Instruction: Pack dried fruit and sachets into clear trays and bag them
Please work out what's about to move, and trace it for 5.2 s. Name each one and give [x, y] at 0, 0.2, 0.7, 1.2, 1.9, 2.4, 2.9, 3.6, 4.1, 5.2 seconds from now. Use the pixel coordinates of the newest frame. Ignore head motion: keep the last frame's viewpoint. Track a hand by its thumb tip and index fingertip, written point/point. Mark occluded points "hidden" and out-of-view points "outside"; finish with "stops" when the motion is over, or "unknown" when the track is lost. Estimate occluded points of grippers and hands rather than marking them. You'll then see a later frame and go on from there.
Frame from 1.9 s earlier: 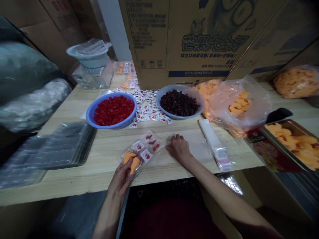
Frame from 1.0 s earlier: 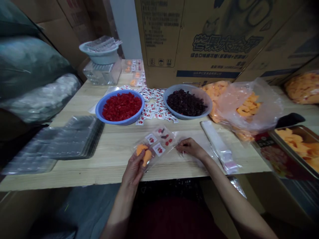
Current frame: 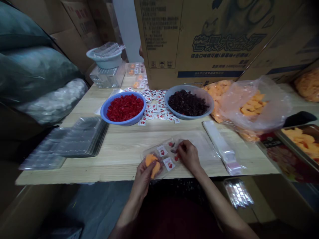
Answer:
clear tray filled with fruit and sachets: [162, 158] [163, 157] [170, 158] [172, 153] [170, 152] [173, 156] [173, 154] [177, 153] [176, 157] [175, 152]
clear plastic bag: [197, 149] [197, 148] [197, 148] [195, 146] [194, 146] [193, 147] [191, 146] [193, 147] [188, 151] [176, 151]
left hand: [157, 160]/[157, 157] [160, 159]/[160, 157] [165, 163]/[164, 157] [167, 156]/[165, 151] [164, 155]/[163, 151] [170, 162]/[169, 157] [170, 158]/[169, 153] [172, 155]/[171, 152] [173, 162]/[172, 157] [167, 170]/[166, 171]
right hand: [181, 146]/[180, 148] [180, 147]/[177, 151] [186, 140]/[184, 144] [190, 147]/[187, 143] [189, 156]/[188, 158] [187, 140]/[186, 140] [180, 140]/[180, 145] [198, 154]/[196, 156] [186, 149]/[185, 150] [162, 164]/[161, 170]

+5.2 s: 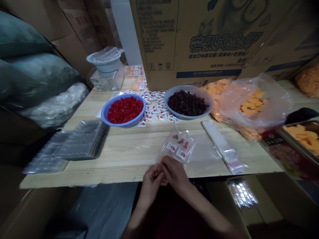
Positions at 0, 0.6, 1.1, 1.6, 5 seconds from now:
clear tray filled with fruit and sachets: [175, 152] [175, 149] [174, 154] [203, 182] hidden
clear plastic bag: [176, 151] [175, 149] [174, 154] [203, 182] hidden
left hand: [167, 171]/[167, 172] [156, 166]/[156, 164] [162, 187]/[159, 161] [190, 179]/[196, 170] [118, 177]/[126, 174]
right hand: [162, 165]/[162, 171] [169, 187]/[165, 165] [184, 182]/[175, 173] [212, 195]/[204, 178] [151, 164]/[154, 148]

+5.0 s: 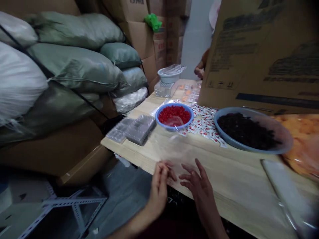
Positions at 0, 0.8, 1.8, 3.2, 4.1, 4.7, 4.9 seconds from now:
clear compartment tray: [172, 151] [199, 165] stops
dark dried fruit piece: hidden hidden [252, 135] [216, 162] stops
dark dried fruit piece: hidden hidden hidden hidden [252, 136] [215, 170] [216, 172]
left hand: [166, 167]/[171, 169] [175, 122]/[174, 121] [217, 164]/[219, 166] [179, 123]/[179, 122] [217, 170]/[219, 172] [179, 123]/[179, 118] [178, 123]/[178, 118]
right hand: [195, 173]/[197, 160] [261, 151]/[259, 148] [250, 137]/[254, 137] [225, 159]/[219, 158] [252, 138]/[253, 136] [218, 172]/[214, 172] [223, 174]/[218, 171]

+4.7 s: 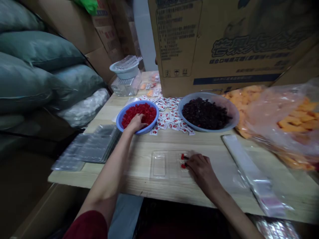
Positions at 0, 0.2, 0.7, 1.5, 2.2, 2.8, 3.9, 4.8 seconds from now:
white sachet with red print: hidden hidden hidden hidden hidden hidden [174, 129] [174, 156]
white sachet with red print: hidden hidden hidden hidden hidden hidden [195, 143] [175, 171]
left hand: [145, 124]/[145, 119] [146, 124]/[144, 118] [138, 120]/[133, 111] [137, 118]/[135, 115] [142, 120]/[139, 120] [189, 177]/[192, 178] [178, 131]/[176, 128] [174, 154]/[175, 151]
right hand: [189, 165]/[186, 166] [192, 166]/[188, 166] [198, 175]/[194, 171] [192, 172]/[186, 169] [200, 173]/[196, 172] [194, 178]/[188, 176] [196, 144]/[194, 143] [177, 171]/[175, 170]

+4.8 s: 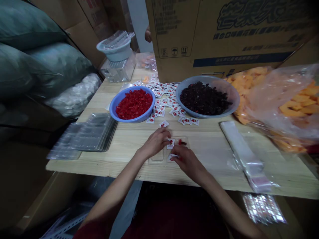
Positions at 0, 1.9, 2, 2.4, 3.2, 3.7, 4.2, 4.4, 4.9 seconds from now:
orange dried fruit slice: hidden hidden [313, 100] [168, 144] [157, 148] [159, 147] [162, 146] [160, 147] [156, 149]
orange dried fruit slice: hidden hidden hidden hidden hidden hidden hidden outside [156, 159]
right hand: [173, 157]/[171, 156] [305, 92]/[304, 97] [316, 96]/[314, 101] [169, 150]/[165, 146] [225, 166]/[217, 158] unknown

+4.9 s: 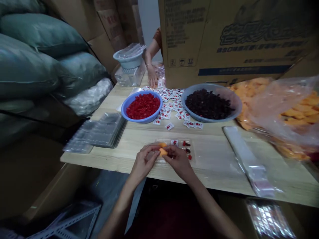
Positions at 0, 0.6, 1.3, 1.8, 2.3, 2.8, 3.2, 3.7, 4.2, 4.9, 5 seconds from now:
clear plastic tray lid: hidden hidden [109, 126] [110, 125] [109, 124] [138, 136] [163, 148] [180, 160] [206, 144] [189, 149] [189, 149]
left hand: [159, 152]/[160, 148] [156, 153]/[160, 149] [110, 128]/[110, 128] [115, 127]/[114, 132] [116, 128]/[116, 128] [124, 149]/[127, 151] [130, 148]/[139, 144] [161, 168]/[157, 169] [228, 169]/[226, 169] [209, 163]/[207, 168] [208, 163]/[207, 168]
right hand: [163, 155]/[162, 151] [164, 155]/[161, 155] [166, 153]/[163, 149] [174, 160]/[172, 154] [173, 164]/[170, 159] [157, 151]/[152, 145] [179, 152]/[179, 146] [197, 149]/[201, 140] [237, 154]/[211, 138] [215, 156]/[194, 143] [215, 156]/[193, 143]

